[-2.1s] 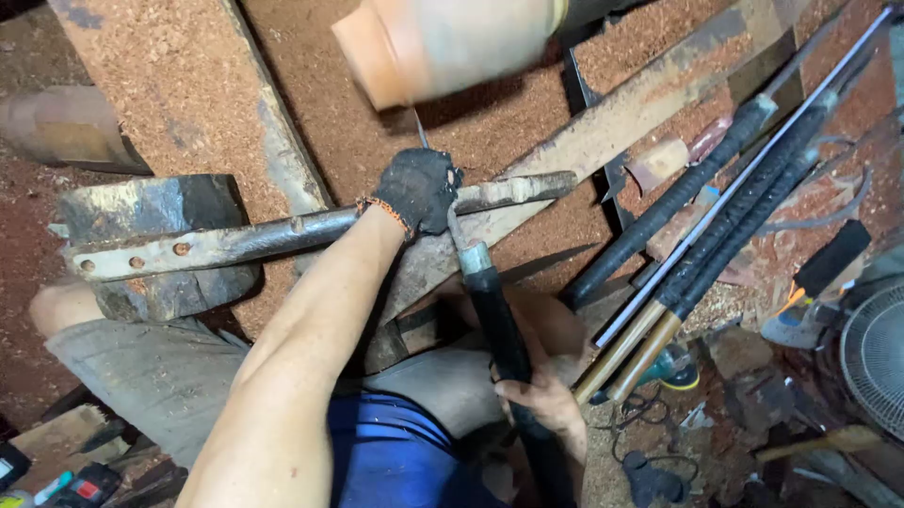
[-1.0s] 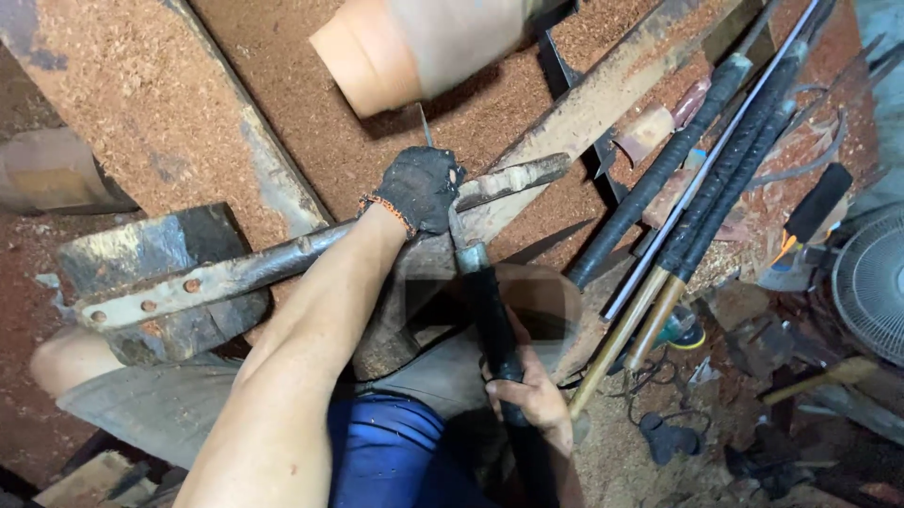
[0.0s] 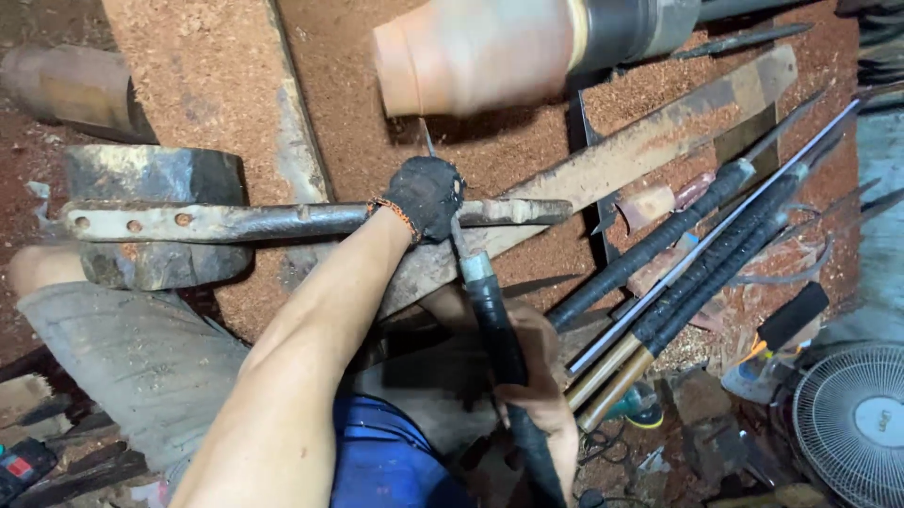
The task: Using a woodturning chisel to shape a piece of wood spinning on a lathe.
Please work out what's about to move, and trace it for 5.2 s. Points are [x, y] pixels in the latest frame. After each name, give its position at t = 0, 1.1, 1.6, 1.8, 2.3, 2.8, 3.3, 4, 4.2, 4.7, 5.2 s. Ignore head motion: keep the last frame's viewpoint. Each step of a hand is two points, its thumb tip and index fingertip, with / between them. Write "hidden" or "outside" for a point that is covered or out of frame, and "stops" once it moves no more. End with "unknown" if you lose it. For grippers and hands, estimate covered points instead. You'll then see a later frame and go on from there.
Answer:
long turning chisel with black wrapped handle: [489, 310] [463, 302] [485, 303] [487, 300] [493, 298] [474, 300] [463, 305] [480, 297] [485, 297] [526, 325] [527, 351]
left hand: [431, 218]/[435, 208] [433, 206]/[440, 195] [439, 217]/[447, 198] [444, 206]/[447, 193] [442, 198]/[442, 194] [428, 211]/[438, 197] [445, 199]/[447, 191] [429, 214]/[439, 195] [432, 209]/[439, 196] [446, 143]/[440, 81] [441, 98]/outside
right hand: [498, 395]/[511, 324] [451, 386]/[488, 326] [484, 389]/[506, 318] [490, 386]/[510, 318] [503, 375]/[513, 301] [474, 386]/[499, 320] [447, 390]/[485, 323] [477, 385]/[499, 308] [490, 385]/[504, 312] [545, 413]/[549, 348] [522, 417]/[526, 365]

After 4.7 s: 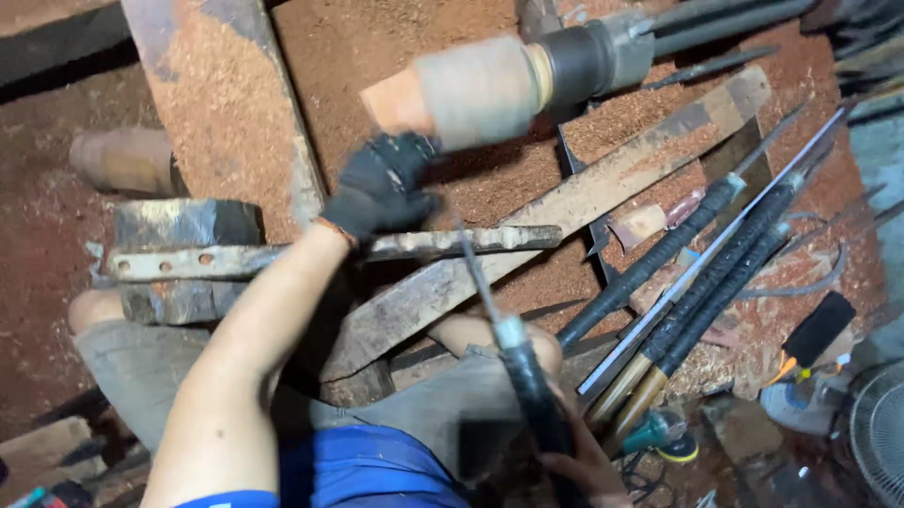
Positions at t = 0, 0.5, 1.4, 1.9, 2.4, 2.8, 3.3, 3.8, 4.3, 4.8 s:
long turning chisel with black wrapped handle: [524, 370] [524, 395] [488, 357] [481, 350] [467, 331] [483, 325] [492, 323] [500, 316] [488, 332] [473, 332]
left hand: [439, 198]/[433, 149] [438, 163]/[418, 88] [442, 219]/[450, 172] [464, 237]/[501, 221] [465, 232]/[492, 208] [461, 229]/[486, 202] [459, 227]/[477, 212] [461, 225]/[474, 215] [464, 228]/[476, 218] [460, 232]/[484, 209]
right hand: [544, 461]/[549, 394] [518, 463]/[524, 411] [478, 439]/[497, 391] [465, 432]/[500, 366] [444, 410]/[480, 346] [473, 409]/[505, 345] [492, 411]/[516, 350] [506, 401]/[522, 328] [484, 421]/[494, 386] [456, 408]/[488, 347]

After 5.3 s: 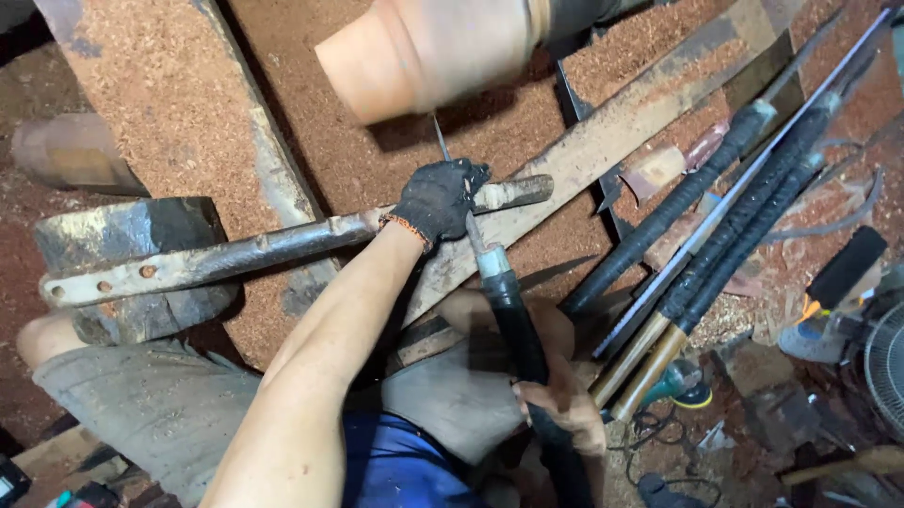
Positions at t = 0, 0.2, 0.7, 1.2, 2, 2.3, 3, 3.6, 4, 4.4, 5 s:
long turning chisel with black wrapped handle: [508, 306] [514, 303] [516, 302] [501, 312] [510, 305] [513, 298] [504, 301] [507, 295] [513, 297] [536, 288] [520, 325]
left hand: [464, 201]/[483, 178] [463, 209]/[481, 180] [465, 199]/[485, 178] [474, 204]/[494, 181] [464, 200]/[476, 182] [456, 202]/[474, 180] [467, 200]/[487, 180] [462, 200]/[487, 168] [457, 206]/[474, 181] [455, 210]/[482, 163] [466, 204]/[502, 172]
right hand: [515, 388]/[523, 336] [528, 385]/[541, 318] [523, 387]/[534, 298] [496, 393]/[516, 327] [518, 389]/[537, 313] [530, 379]/[526, 300] [505, 385]/[524, 306] [512, 380]/[529, 311] [528, 376]/[532, 298] [566, 347]/[557, 296] [527, 411]/[529, 376]

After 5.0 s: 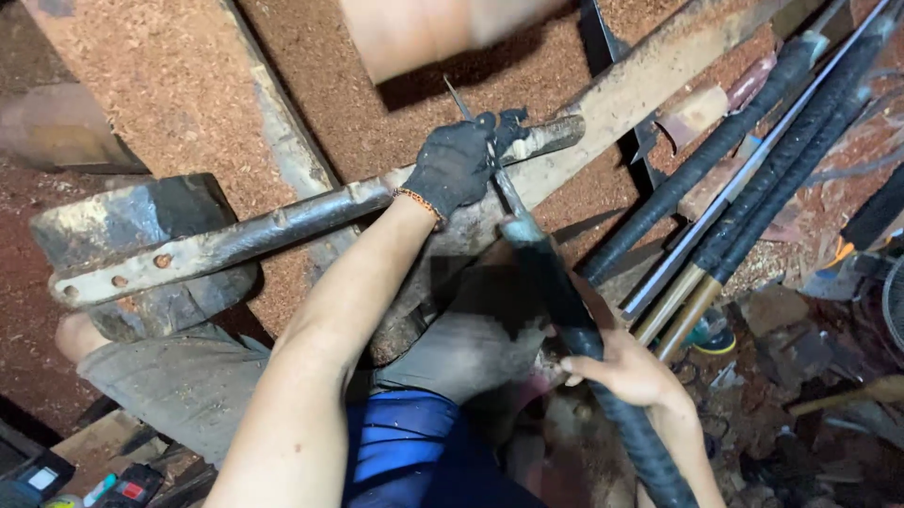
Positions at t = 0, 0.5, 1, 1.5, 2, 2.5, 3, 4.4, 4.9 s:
long turning chisel with black wrapped handle: [551, 282] [521, 278] [534, 270] [525, 278] [513, 283] [519, 276] [533, 267] [530, 256] [539, 246]
left hand: [484, 162]/[519, 122] [489, 150]/[498, 124] [474, 154]/[486, 132] [480, 148]/[501, 116] [497, 149]/[514, 119] [471, 158]/[495, 121] [467, 150]/[483, 130] [492, 151]/[503, 120] [479, 147]/[497, 119]
right hand: [566, 366]/[561, 332] [533, 367]/[545, 279] [564, 358]/[556, 289] [545, 364]/[545, 296] [518, 373]/[526, 299] [537, 366]/[535, 299] [561, 352]/[560, 274] [554, 339]/[549, 259] [571, 329]/[562, 253]

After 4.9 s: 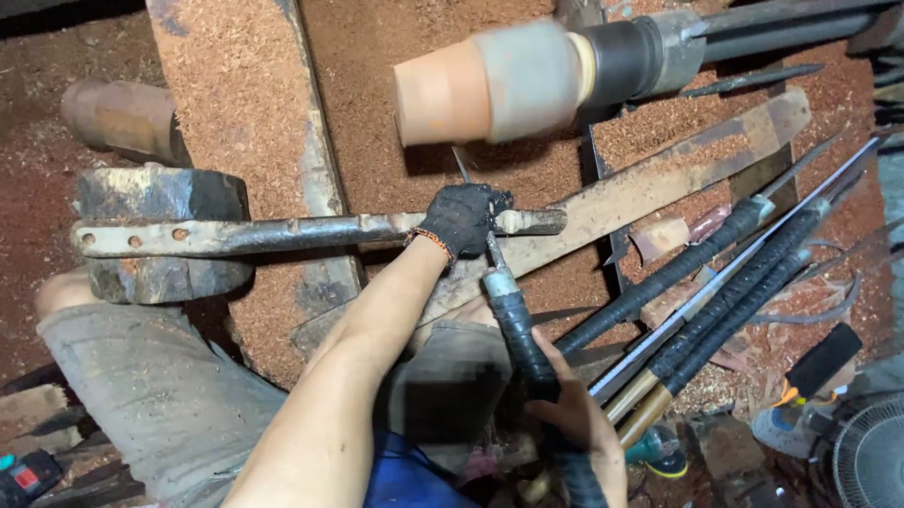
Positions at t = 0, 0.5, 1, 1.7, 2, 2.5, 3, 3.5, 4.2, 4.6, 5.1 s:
long turning chisel with black wrapped handle: [517, 327] [505, 334] [503, 352] [499, 370] [502, 363] [514, 349] [504, 337] [525, 342] [503, 342] [491, 346] [512, 348]
left hand: [485, 225]/[506, 207] [494, 229]/[521, 210] [496, 226]/[515, 184] [459, 126]/[444, 32] [453, 131]/[447, 58] [504, 219]/[533, 201] [517, 217]/[527, 208] [503, 222]/[517, 212] [509, 222]/[529, 203] [507, 228]/[529, 207] [499, 221]/[521, 205]
right hand: [529, 418]/[537, 341] [495, 418]/[518, 347] [492, 442]/[522, 365] [478, 453]/[516, 389] [482, 446]/[517, 381] [505, 443]/[522, 386] [495, 436]/[511, 372] [528, 433]/[538, 366] [489, 439]/[520, 360] [465, 436]/[503, 362] [508, 438]/[528, 366]

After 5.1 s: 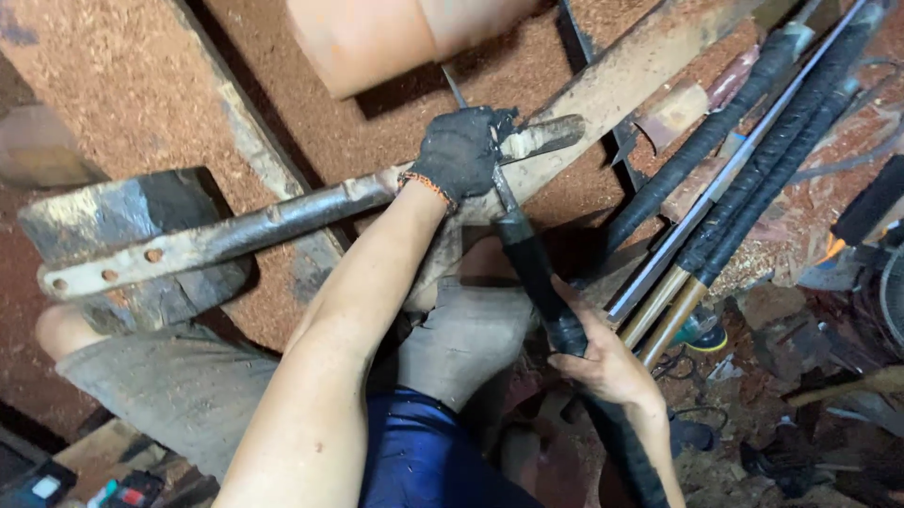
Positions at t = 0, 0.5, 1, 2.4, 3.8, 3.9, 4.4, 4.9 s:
long turning chisel with black wrapped handle: [538, 277] [543, 273] [518, 280] [541, 263] [516, 270] [519, 266] [530, 260] [507, 264]
left hand: [493, 145]/[513, 120] [488, 145]/[510, 118] [496, 144]/[518, 121] [483, 153]/[503, 132] [486, 144]/[510, 122] [482, 150]/[505, 121] [480, 144]/[495, 126] [470, 157]/[497, 120]
right hand: [553, 363]/[558, 290] [564, 361]/[565, 280] [522, 371]/[535, 297] [568, 348]/[564, 272] [523, 355]/[533, 284] [533, 355]/[538, 280] [555, 340]/[554, 269] [519, 355]/[522, 277]

